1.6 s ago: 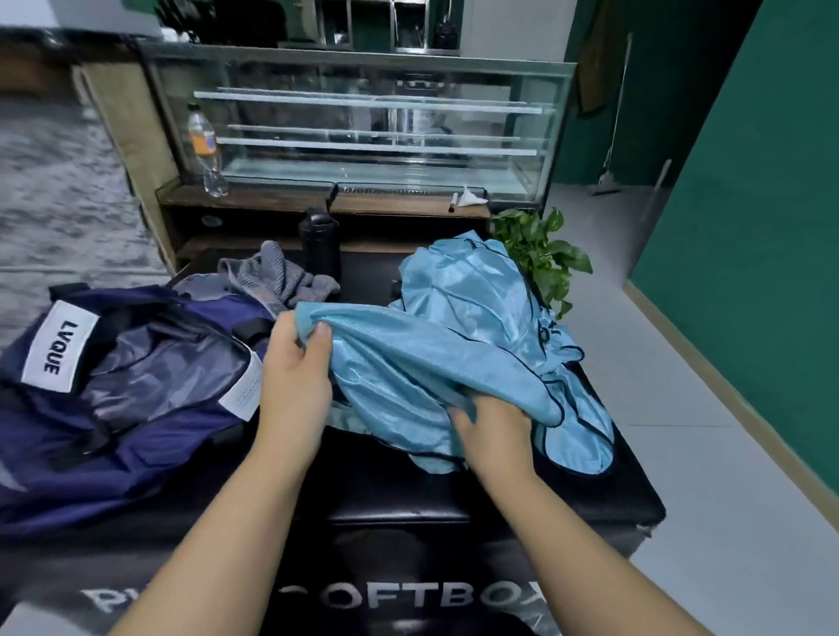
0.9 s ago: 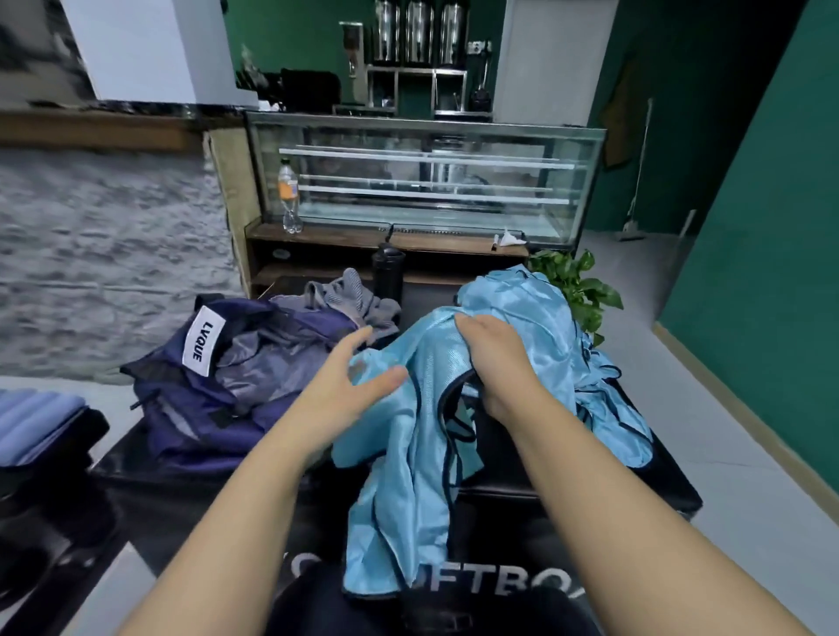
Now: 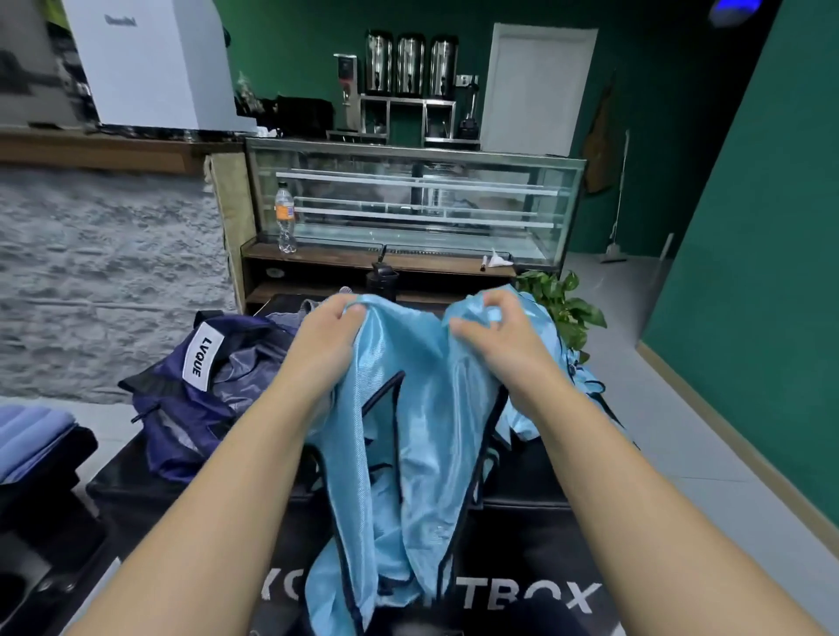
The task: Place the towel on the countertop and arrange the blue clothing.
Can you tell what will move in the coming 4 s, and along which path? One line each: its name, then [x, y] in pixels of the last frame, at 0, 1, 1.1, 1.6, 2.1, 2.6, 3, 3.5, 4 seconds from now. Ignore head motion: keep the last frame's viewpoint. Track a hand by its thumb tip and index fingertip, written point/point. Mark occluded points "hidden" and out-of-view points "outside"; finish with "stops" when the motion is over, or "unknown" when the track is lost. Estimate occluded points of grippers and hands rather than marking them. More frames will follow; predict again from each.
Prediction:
light blue sports vest with black trim: [406, 433] [404, 398] [409, 408] [391, 435] [389, 430] [414, 431] [422, 429] [415, 428] [410, 404]
left hand: [360, 301]/[381, 306] [374, 396]/[373, 407] [363, 381]/[366, 385] [370, 350]/[368, 363] [358, 372]/[353, 367] [396, 403]/[396, 413] [443, 464]/[436, 430] [391, 375]/[399, 363] [375, 350]/[333, 360]
right hand: [450, 318]/[466, 308] [435, 283]/[457, 297] [428, 304]/[452, 306] [378, 380]/[384, 370] [391, 373]/[388, 366] [458, 360]/[454, 327] [469, 355]/[463, 321] [467, 375]/[463, 369] [451, 379]/[444, 334]

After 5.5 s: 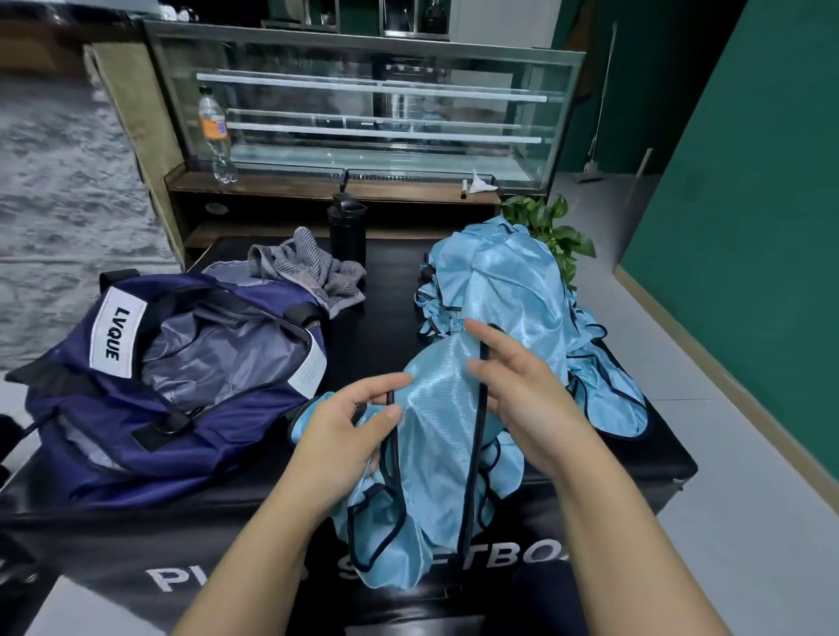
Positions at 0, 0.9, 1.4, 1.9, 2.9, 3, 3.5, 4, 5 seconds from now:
light blue sports vest with black trim: [426, 459] [424, 464] [434, 481] outside hidden hidden hidden hidden outside
left hand: [397, 404]/[413, 375] [381, 392]/[401, 365] [371, 384]/[398, 396] [363, 471]/[421, 431] unknown
right hand: [454, 364]/[451, 317] [443, 394]/[436, 362] [505, 354]/[476, 361] [434, 487]/[407, 567] unknown

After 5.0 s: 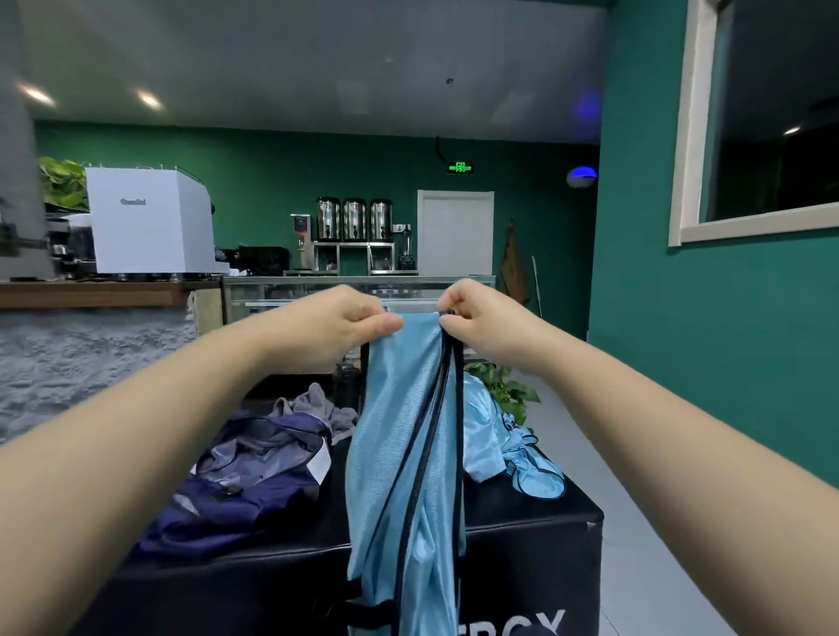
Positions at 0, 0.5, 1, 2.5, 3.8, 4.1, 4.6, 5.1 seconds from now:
light blue sports vest with black trim: [409, 472] [410, 448] [398, 446] [423, 470] [381, 454] [375, 467] [365, 490] [361, 514]
left hand: [408, 316]/[374, 348] [411, 275]/[360, 287] [379, 276]/[367, 292] [369, 389]/[344, 397] [341, 416]/[349, 404] [332, 442]/[344, 431] [329, 459]/[339, 448] [330, 459]/[339, 450]
right hand: [438, 315]/[436, 315] [437, 271]/[429, 283] [395, 262]/[409, 286] [477, 235]/[477, 248] [418, 336]/[420, 345] [403, 367]/[404, 373] [385, 407]/[387, 410] [368, 470]/[378, 464]

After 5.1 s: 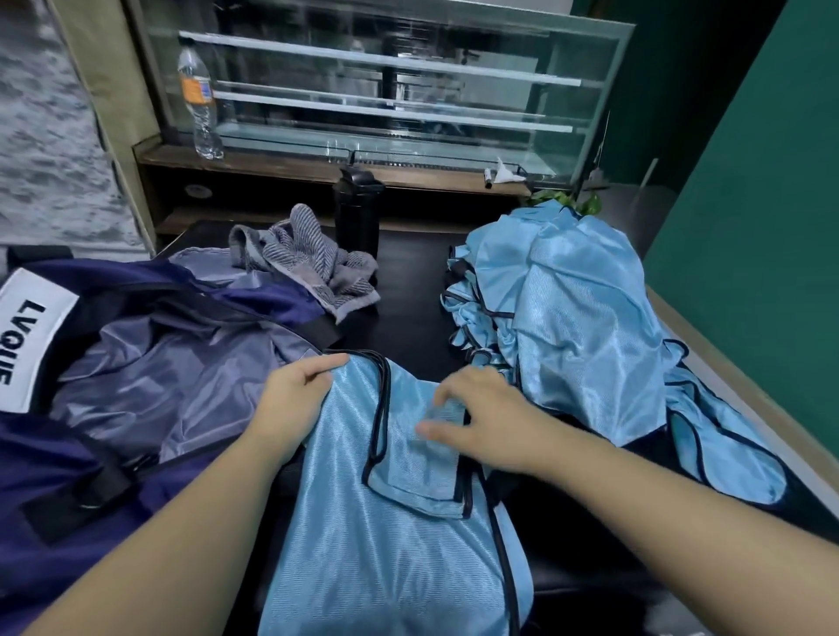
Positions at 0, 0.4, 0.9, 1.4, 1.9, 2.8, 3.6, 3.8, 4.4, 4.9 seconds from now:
light blue sports vest with black trim: [393, 505] [397, 508] [398, 512] [435, 507] [440, 468] [461, 569] [459, 575] [458, 573] [453, 559] [453, 559]
left hand: [331, 371]/[348, 355] [330, 371]/[347, 357] [348, 376]/[336, 359] [363, 376]/[368, 380] [377, 309]/[378, 299] [494, 553]/[500, 463] [489, 545]/[503, 474] [492, 556]/[504, 481] [420, 535]/[466, 493] [443, 510]/[466, 492]
right hand: [413, 432]/[430, 408] [457, 415]/[472, 406] [460, 420]/[493, 419] [506, 405]/[520, 401] [497, 331]/[501, 330] [523, 447]/[515, 445] [537, 411]/[541, 411] [596, 409]/[586, 405] [563, 530]/[529, 496] [540, 456]/[516, 465]

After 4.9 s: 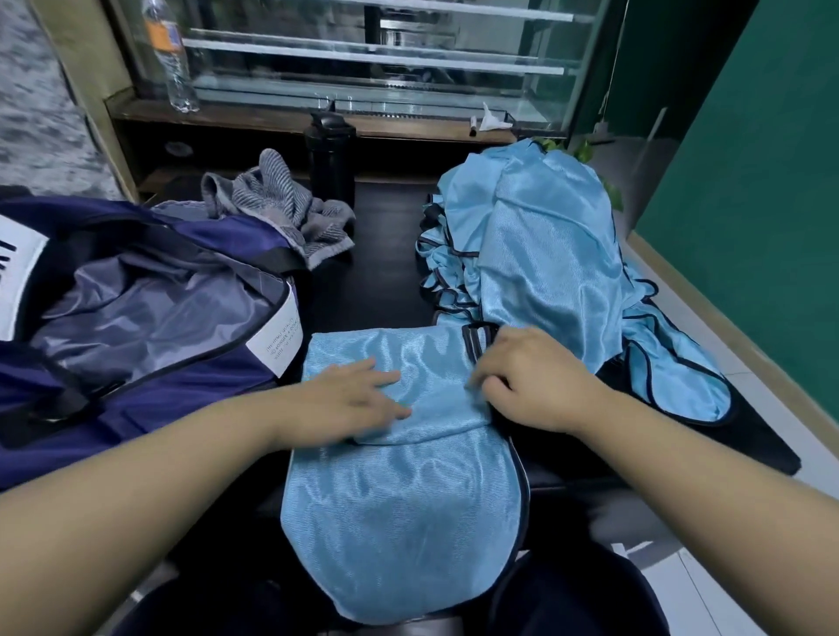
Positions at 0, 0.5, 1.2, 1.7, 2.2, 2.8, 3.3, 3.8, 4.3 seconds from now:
light blue sports vest with black trim: [404, 466] [404, 454] [429, 420] [422, 423] [427, 420] [417, 433] [417, 430] [410, 439] [410, 445]
left hand: [393, 423]/[421, 412] [356, 361]/[344, 344] [347, 407]/[347, 396] [350, 485]/[375, 448] [377, 439]/[364, 425] [325, 498]/[340, 459] [366, 540]/[368, 499] [350, 528]/[348, 524] [387, 436]/[351, 459]
right hand: [484, 373]/[469, 388] [461, 344]/[470, 351] [532, 405]/[530, 372] [455, 474]/[451, 435] [459, 487]/[446, 432] [455, 499]/[440, 428] [453, 500]/[435, 439] [485, 485]/[462, 454] [434, 547]/[421, 451]

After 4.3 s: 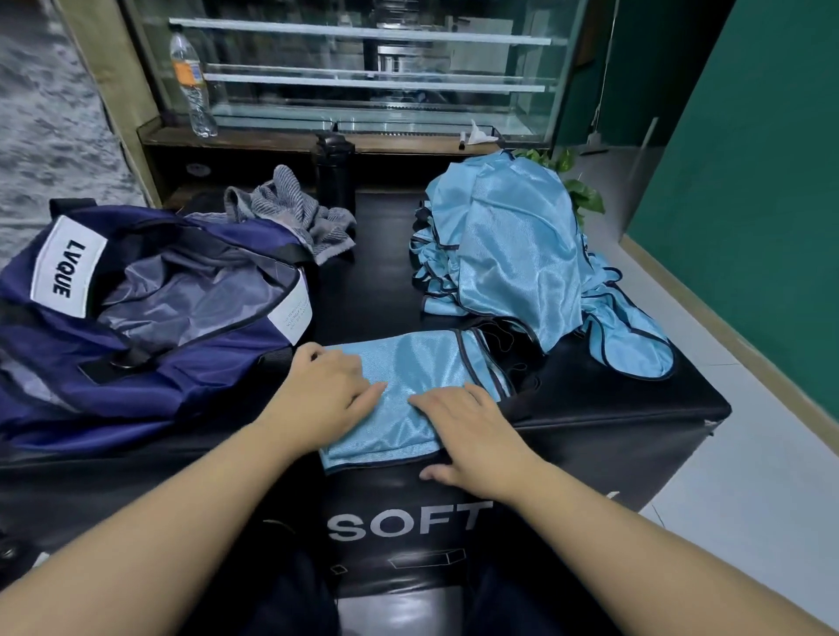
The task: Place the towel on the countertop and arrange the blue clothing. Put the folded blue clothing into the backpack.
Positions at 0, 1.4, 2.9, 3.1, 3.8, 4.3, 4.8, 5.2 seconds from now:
light blue sports vest with black trim: [400, 393] [400, 367] [378, 414] [336, 441] [220, 292] [176, 269] [195, 288] [190, 290]
left hand: [380, 381]/[353, 405] [356, 378]/[367, 375] [354, 359]/[334, 383] [351, 368]/[324, 371] [185, 333]/[179, 318] [114, 254]/[133, 259] [158, 272]/[154, 280] [224, 302]/[228, 284]
right hand: [421, 476]/[409, 401] [442, 373]/[446, 391] [364, 366]/[341, 303] [347, 380]/[300, 328] [255, 271]/[255, 271] [204, 270]/[220, 256] [216, 283]/[239, 276] [198, 336]/[218, 320]

